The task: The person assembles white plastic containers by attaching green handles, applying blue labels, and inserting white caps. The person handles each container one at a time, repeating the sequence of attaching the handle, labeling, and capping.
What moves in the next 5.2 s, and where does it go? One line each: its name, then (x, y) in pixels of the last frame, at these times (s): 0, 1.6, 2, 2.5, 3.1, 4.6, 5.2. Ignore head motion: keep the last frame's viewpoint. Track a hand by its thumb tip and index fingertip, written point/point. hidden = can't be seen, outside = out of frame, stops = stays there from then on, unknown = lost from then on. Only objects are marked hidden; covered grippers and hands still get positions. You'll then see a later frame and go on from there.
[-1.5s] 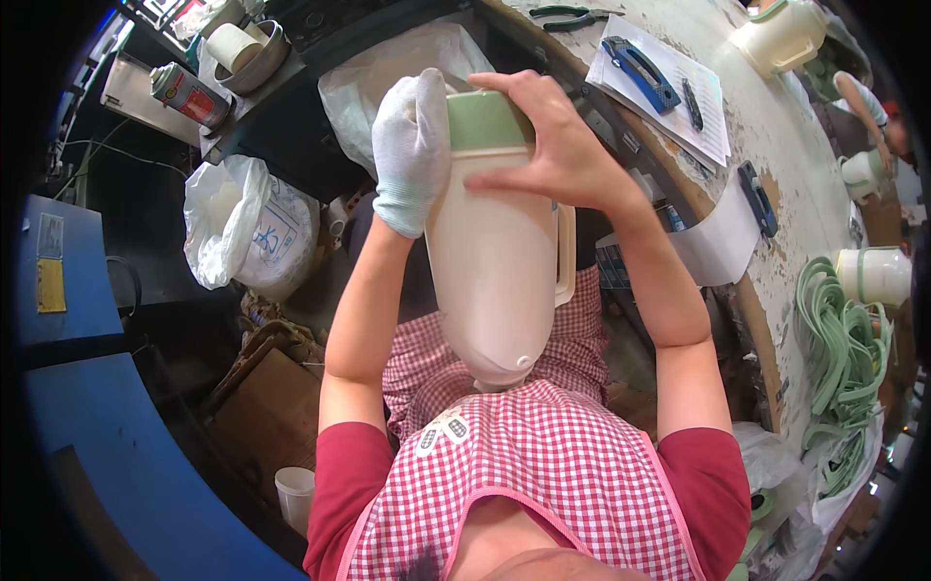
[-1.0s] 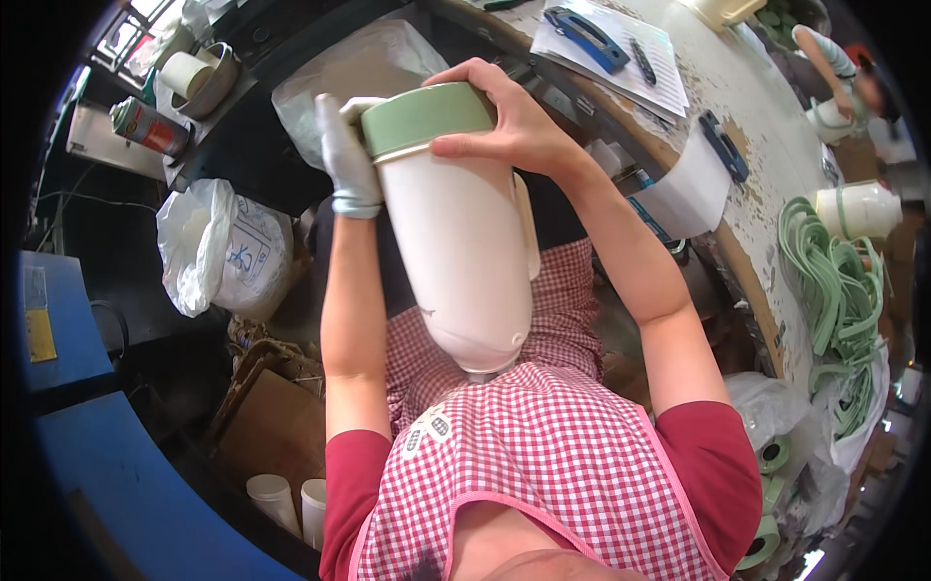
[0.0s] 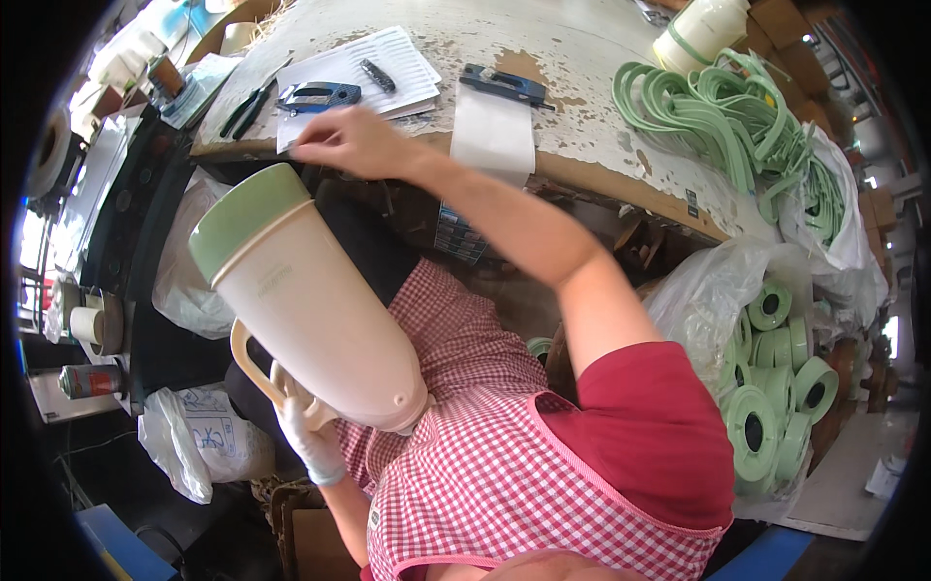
white plastic jug: (317, 308) (295, 382) (299, 397) (417, 272) (392, 316) (489, 5) (489, 5)
green round base cap: (247, 215) hidden hidden hidden hidden (531, 14) (531, 14)
green carry handle: hidden (189, 266) (192, 288) (206, 276) (173, 278) hidden hidden
left hand: (289, 409)/(289, 365) (171, 378)/(176, 344) (189, 388)/(192, 354) (219, 340)/(238, 380) (191, 361)/(224, 392) (407, 502)/(404, 503) (285, 561)/(259, 553)
right hand: (298, 155)/(302, 151) (237, 220)/(236, 236) (229, 255)/(228, 269) (268, 192)/(295, 215) (255, 194)/(231, 224) (525, 158)/(540, 176) (512, 230)/(523, 213)

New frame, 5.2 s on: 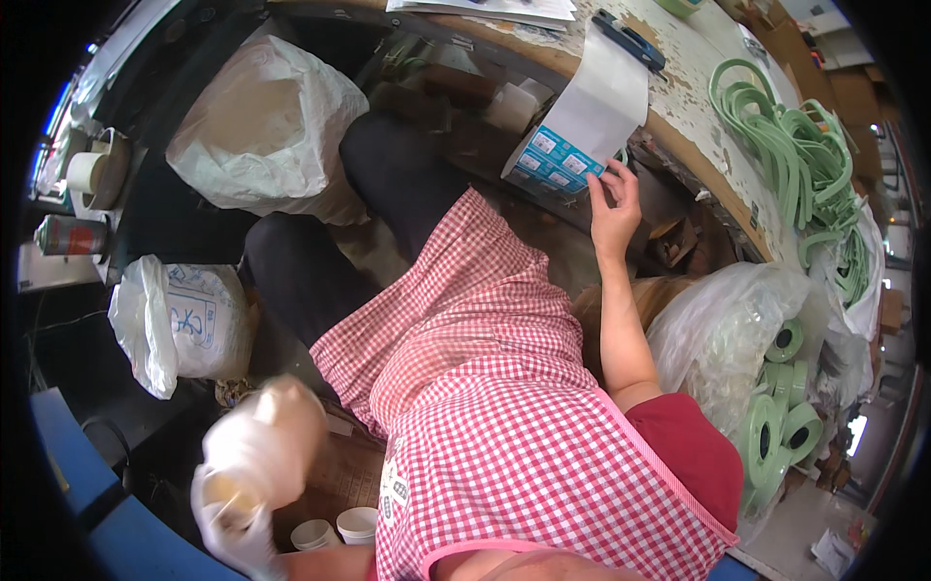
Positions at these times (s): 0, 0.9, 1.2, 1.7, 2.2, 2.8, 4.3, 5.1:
white plastic jug: (262, 458) (320, 281) (320, 286) (318, 286) (324, 283) (321, 287) (170, 306) (196, 317)
blue barcode label: (592, 173) (470, 302) (409, 297) (400, 317) (415, 323) (429, 350) hidden hidden
left hand: (246, 485)/(215, 470) (209, 178)/(245, 158) (200, 197)/(236, 169) (204, 197)/(243, 166) (201, 198)/(240, 165) (194, 204)/(241, 145) (200, 298)/(140, 300) (277, 298)/(190, 265)
right hand: (591, 176)/(605, 164) (485, 294)/(493, 282) (405, 289)/(406, 262) (398, 313)/(399, 285) (388, 261)/(386, 271) (292, 108)/(292, 82) (291, 121)/(293, 114) (276, 304)/(231, 308)

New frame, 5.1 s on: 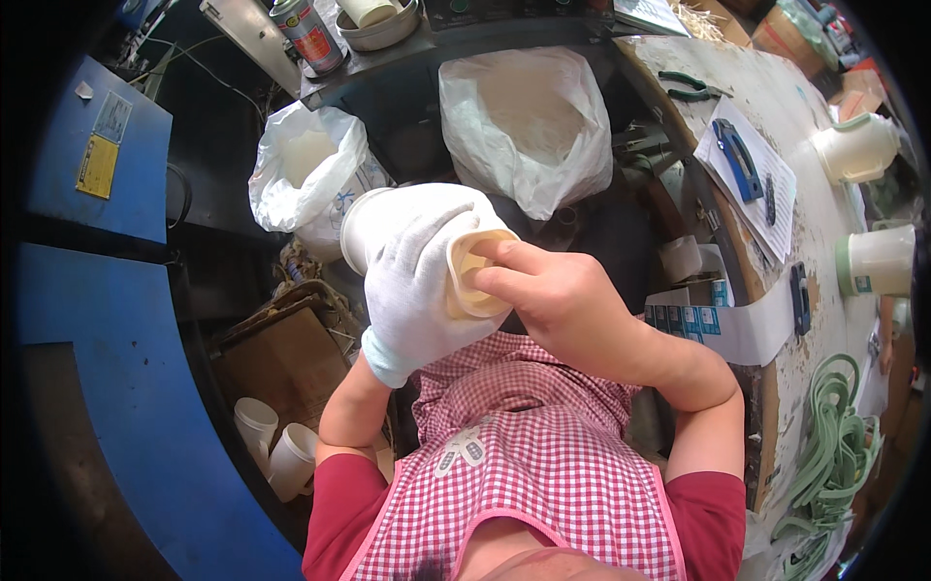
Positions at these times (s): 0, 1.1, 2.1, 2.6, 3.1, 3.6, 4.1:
white plastic jug: (429, 247) (361, 252) (496, 279) (509, 287) (533, 273) (529, 279) (523, 270)
slim black knife: (770, 200) hidden (786, 188) (780, 186) (711, 207) (576, 250) (776, 181)
small logo sticker: hidden hidden hidden hidden (564, 226) (533, 241) (518, 246)
left hand: (497, 293)/(476, 218) (210, 217)/(249, 135) (529, 143)/(502, 140) (546, 139)/(517, 141) (510, 217)/(512, 179) (524, 239)/(509, 180) (475, 152)/(458, 132)
right hand: (502, 302)/(476, 277) (750, 159)/(747, 144) (780, 178)/(785, 189) (777, 183)/(784, 194) (586, 222)/(600, 231) (555, 243)/(580, 248) (754, 159)/(771, 174)

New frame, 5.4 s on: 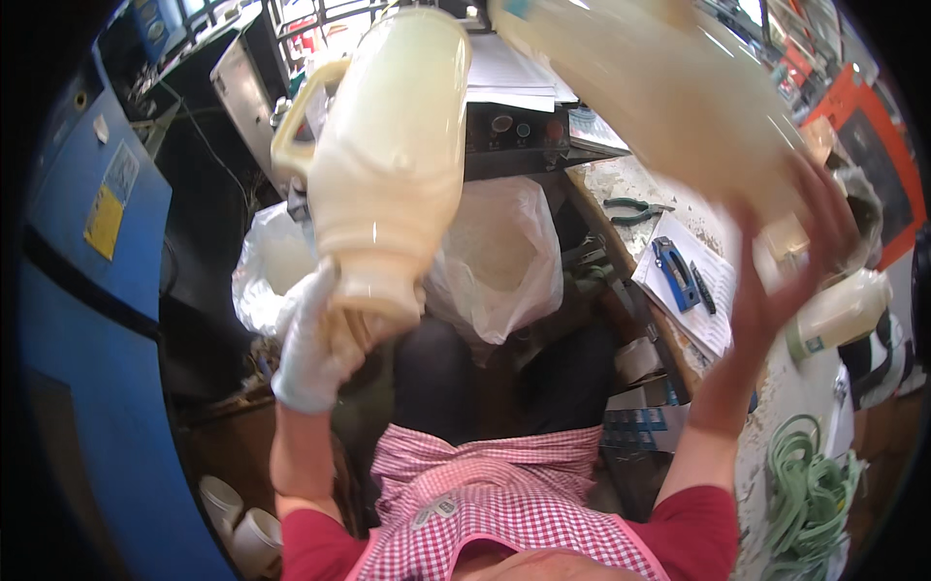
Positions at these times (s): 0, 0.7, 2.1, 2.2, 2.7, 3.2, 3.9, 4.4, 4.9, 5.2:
white plastic jug: (662, 94) (520, 308) (426, 332) (436, 332) (447, 346) (434, 349) (446, 356) (487, 416) (473, 402) (474, 428)
blue barcode label: (514, 7) hidden (407, 257) (424, 255) (422, 283) (402, 283) (400, 297) (457, 394) (449, 374) (463, 383)
green round base cap: hidden hidden hidden hidden outside outside outside (580, 303) (479, 278) (490, 304)
left hand: (322, 248)/(385, 231) outside (417, 218)/(437, 199) (433, 222)/(453, 206) (426, 242)/(445, 241) (429, 263)/(443, 237) (411, 255)/(432, 244) (436, 280)/(482, 275) (380, 253)/(424, 231) (444, 392)/(431, 272)
right hand: (741, 195)/(782, 161) (528, 201)/(539, 160) outside outside outside outside outside (675, 290)/(625, 275) (568, 255)/(515, 243) (532, 352)/(534, 266)

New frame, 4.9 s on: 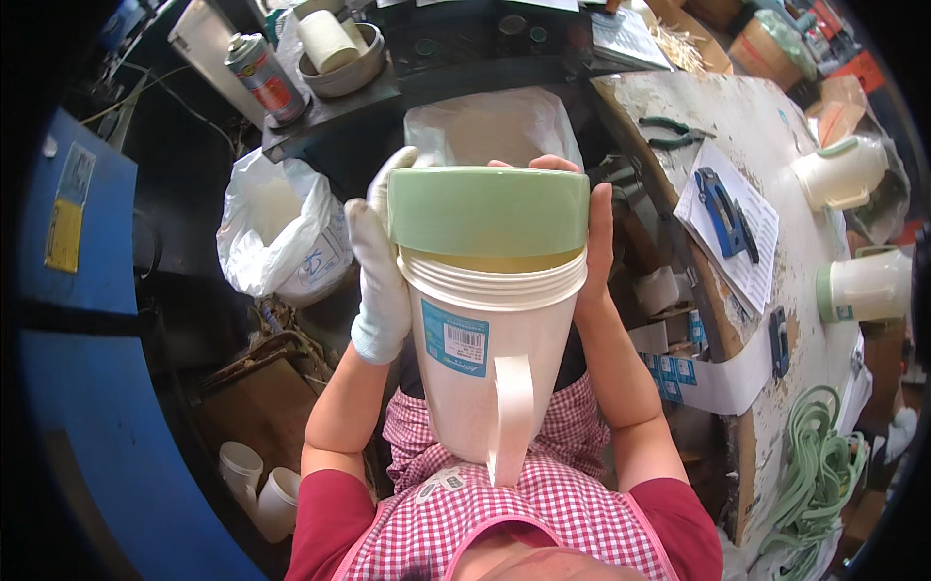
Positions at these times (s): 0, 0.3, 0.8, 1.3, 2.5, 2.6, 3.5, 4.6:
white plastic jug: (487, 356) (506, 369) (530, 389) (538, 366) (529, 382) (529, 384) (414, 341) (518, 343)
blue barcode label: (455, 338) (472, 362) (502, 385) (494, 370) (521, 328) (519, 326) hidden hidden
green round base cap: (489, 212) (505, 251) (529, 281) (519, 264) (564, 264) (563, 263) (560, 257) hidden
green carry handle: hidden hidden hidden hidden hidden hidden (822, 389) (550, 185)
left hand: (353, 192)/(414, 156) (448, 373)/(424, 210) (495, 401)/(479, 239) (491, 375)/(459, 213) (564, 254)/(533, 223) (555, 244)/(535, 222) (391, 304)/(397, 275) (381, 272)/(456, 262)
right hand: (604, 184)/(534, 166) (562, 316)/(562, 197) (579, 343)/(587, 246) (539, 360)/(568, 227) (558, 311)/(594, 241) (558, 311)/(593, 242) (832, 398)/(839, 396) (602, 213)/(595, 268)

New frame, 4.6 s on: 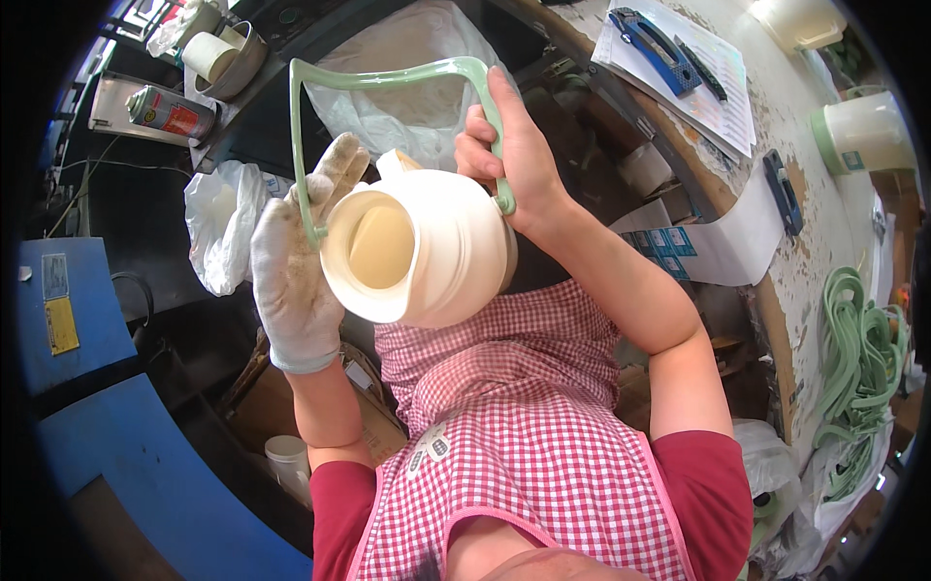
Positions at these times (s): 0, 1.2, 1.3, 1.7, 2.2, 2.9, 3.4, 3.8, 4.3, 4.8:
white plastic jug: (419, 247) (497, 286) (486, 294) (471, 225) (446, 243) (441, 248) (365, 317) (299, 323) (323, 316) (441, 323)
green round base cap: hidden hidden hidden (466, 224) hidden hidden (540, 296) (513, 348) (493, 388) (472, 482)
green carry handle: (390, 74) (401, 150) (407, 151) (348, 22) (330, 64) (376, 101) (338, 140) (188, 140) (315, 136) (584, 227)
left hand: (251, 225)/(311, 187) (386, 211)/(418, 209) (381, 221)/(413, 226) (260, 193)/(300, 230) (252, 192)/(295, 221) (424, 304)/(364, 274) (247, 339)/(252, 334) (108, 340)/(124, 268) (157, 271)/(193, 187) (404, 147)/(355, 133)
right hand: (486, 81)/(503, 142) (500, 108)/(547, 172) (502, 121)/(550, 194) (522, 49)/(491, 143) (474, 70)/(474, 163) (453, 78)/(470, 166) (503, 122)/(489, 170) (517, 305)/(496, 289) (564, 219)/(549, 211) (415, 291)/(455, 115)

